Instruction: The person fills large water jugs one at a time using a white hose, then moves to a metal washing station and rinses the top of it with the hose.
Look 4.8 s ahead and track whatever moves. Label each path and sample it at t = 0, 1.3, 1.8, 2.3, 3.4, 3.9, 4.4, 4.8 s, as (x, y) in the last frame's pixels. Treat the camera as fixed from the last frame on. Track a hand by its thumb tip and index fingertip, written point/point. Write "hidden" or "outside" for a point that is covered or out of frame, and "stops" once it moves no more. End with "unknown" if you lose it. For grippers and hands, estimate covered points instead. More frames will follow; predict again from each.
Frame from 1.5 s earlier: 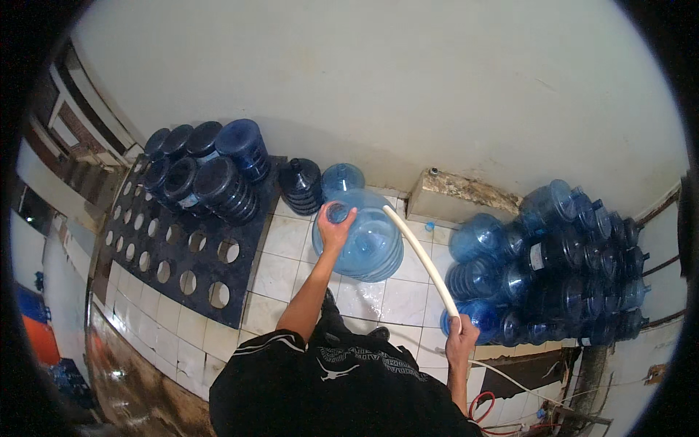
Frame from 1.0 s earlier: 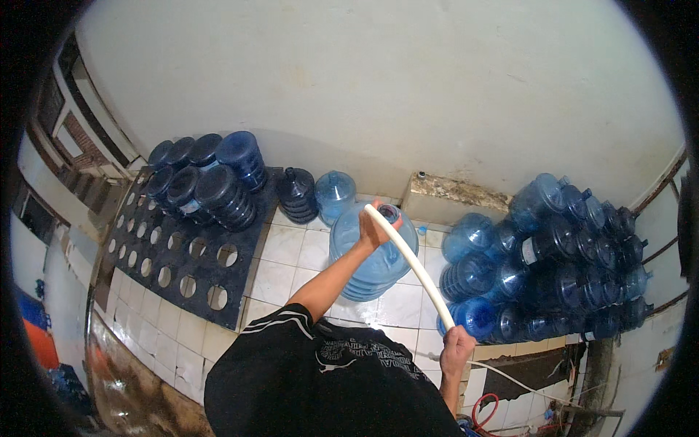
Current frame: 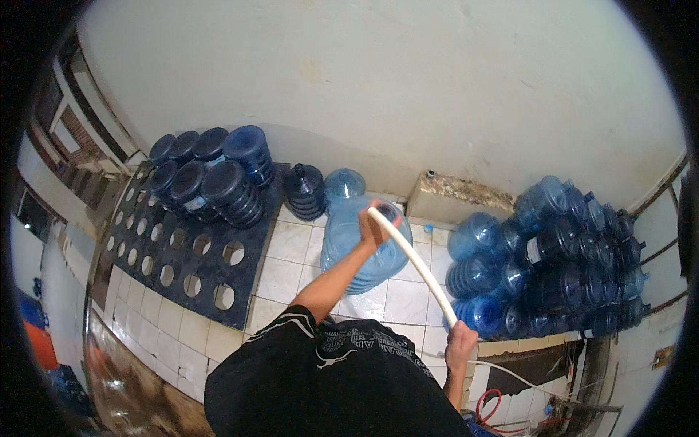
white hose: (421, 265) (486, 245) (479, 222) (425, 277) (515, 390) outside outside (494, 430)
light blue water jug: (366, 246) (346, 196) (346, 199) (363, 204) (510, 287) (532, 280) stops
left hand: (398, 217)/(386, 211) (228, 169)/(231, 166) (231, 164)/(232, 161) (333, 148)/(323, 148) (544, 262)/(535, 252) (570, 272)/(565, 257) (561, 280)/(558, 266) (554, 279)/(558, 262)
right hand: (459, 322)/(452, 340) (504, 304)/(491, 317) (501, 277)/(489, 293) (455, 334)/(444, 356) (477, 417)/(460, 413) outside outside/(433, 429) (463, 432)/(449, 422)

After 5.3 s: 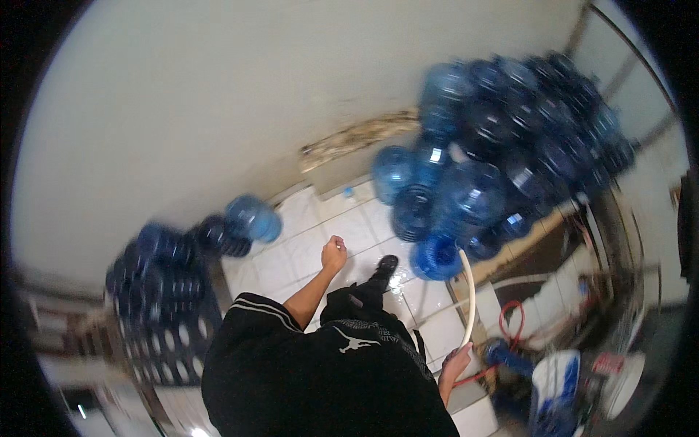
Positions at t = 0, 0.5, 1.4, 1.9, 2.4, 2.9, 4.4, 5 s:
white hose: (472, 297) (380, 270) (288, 246) (289, 261) (276, 256) (276, 274) (298, 225) (342, 214)
light blue water jug: (255, 219) (255, 219) (238, 218) (248, 230) (246, 245) (252, 270) (206, 278) (186, 277)
left hand: (342, 246)/(341, 243) (282, 311)/(283, 314) (239, 220)/(226, 216) (251, 230)/(240, 228) (222, 235)/(217, 242) (225, 234)/(218, 237) (146, 311)/(147, 310) (129, 315)/(131, 315)
right hand: (473, 343)/(455, 356) (410, 302)/(409, 325) (302, 265)/(307, 282) (304, 273)/(312, 290) (312, 269)/(326, 285) (342, 293)/(349, 304) (360, 270)/(363, 292) (403, 267)/(397, 284)

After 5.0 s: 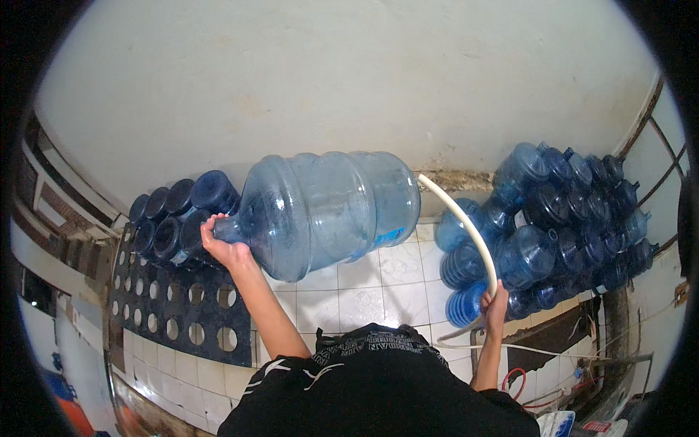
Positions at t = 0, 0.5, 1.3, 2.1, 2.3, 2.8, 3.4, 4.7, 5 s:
white hose: (469, 224) (477, 223) (479, 226) (489, 233) (505, 261) (516, 330) (518, 338) (497, 277) (459, 241)
light blue water jug: (324, 213) (336, 211) (401, 211) (434, 216) (463, 201) (502, 196) (512, 207) (507, 214) (507, 214)
left hand: (209, 221)/(212, 222) (223, 208)/(226, 207) (391, 150)/(385, 152) (457, 174)/(444, 169) (484, 160)/(471, 155) (535, 167)/(524, 159) (543, 186)/(533, 176) (469, 208)/(463, 195) (381, 226)/(369, 218)
right hand: (501, 279)/(491, 293) (505, 273)/(495, 286) (511, 278)/(503, 300) (500, 286)/(483, 301) (503, 313)/(485, 321) (488, 368)/(474, 363) (493, 364)/(476, 364) (505, 319)/(493, 327) (482, 277)/(474, 290)

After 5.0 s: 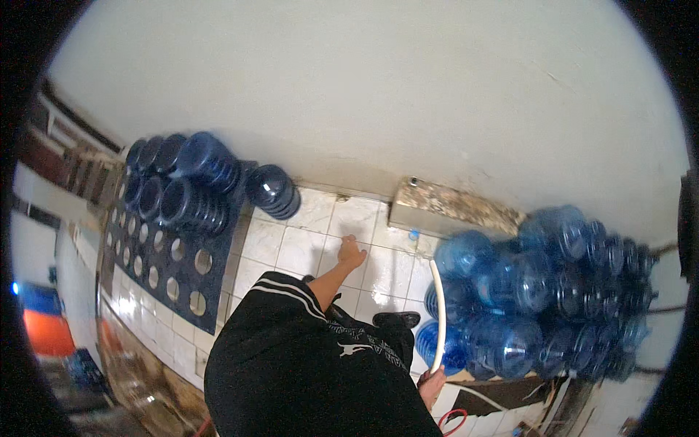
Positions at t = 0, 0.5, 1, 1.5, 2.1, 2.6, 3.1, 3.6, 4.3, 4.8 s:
white hose: (441, 312) (346, 264) (354, 289) (319, 281) (363, 262) (350, 290) (346, 280) (357, 287) (376, 286) (393, 287)
dark blue water jug: (273, 191) (273, 191) (270, 192) (279, 213) (329, 234) (332, 245) (327, 248) (326, 234) (302, 193) (298, 196)
left hand: (365, 252)/(355, 238) (274, 220)/(263, 210) (267, 185)/(257, 176) (273, 199)/(262, 193) (304, 211)/(297, 207) (346, 209)/(333, 202) (339, 236)/(326, 224) (263, 181)/(261, 182) (193, 174)/(195, 177) (193, 174)/(197, 177)
right hand: (443, 366)/(429, 373) (362, 309)/(355, 328) (355, 333)/(358, 339) (341, 318)/(337, 337) (384, 325)/(386, 320) (385, 357)/(382, 358) (374, 349)/(370, 348) (377, 357)/(368, 361) (395, 359)/(380, 373) (406, 360)/(388, 375)

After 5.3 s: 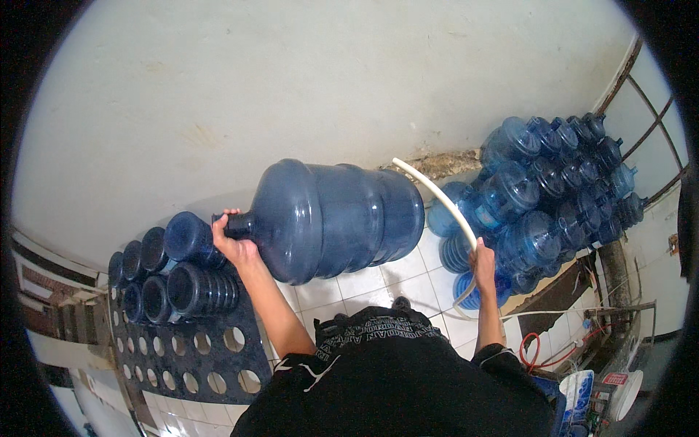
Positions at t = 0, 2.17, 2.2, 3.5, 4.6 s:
white hose: (443, 198) (525, 317) (528, 323) (529, 361) (579, 388)
dark blue water jug: (331, 221) (472, 147) (473, 145) (481, 150) (476, 144)
left hand: (222, 217)/(224, 216) (495, 113)/(483, 107) (495, 112)/(484, 106) (500, 132)/(491, 117) (519, 362)/(524, 360)
right hand: (481, 238)/(477, 259) (502, 354)/(484, 352) (502, 358)/(484, 354) (491, 364)/(478, 350) (566, 387)/(564, 392)

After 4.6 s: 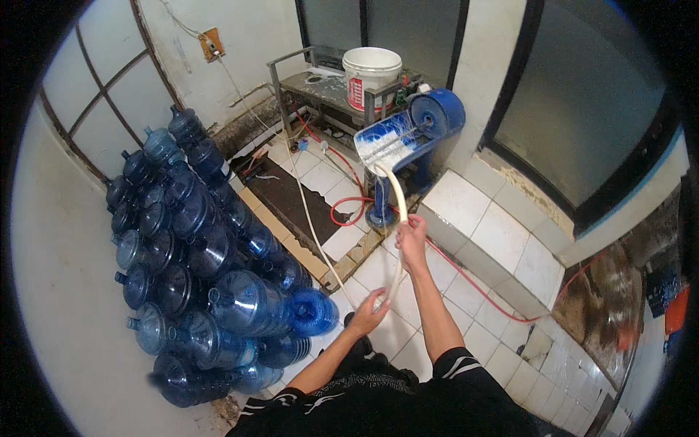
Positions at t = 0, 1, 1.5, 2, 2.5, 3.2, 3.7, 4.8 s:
white hose: (399, 193) (341, 81) (338, 58) (336, 53) (339, 70) (354, 64) (326, 71) (342, 61)
left hand: (389, 304)/(383, 290) (336, 93)/(339, 93) (267, 162)/(266, 165) (249, 144)/(250, 145) (276, 119)/(277, 120) (339, 100)/(344, 95) (316, 96)/(318, 91) (334, 85)/(339, 81)
right hand: (403, 222)/(408, 217) (342, 107)/(338, 117) (339, 71)/(337, 81) (339, 67)/(339, 77) (329, 84)/(328, 93) (340, 73)/(339, 80) (321, 69)/(322, 79) (312, 62)/(308, 70)

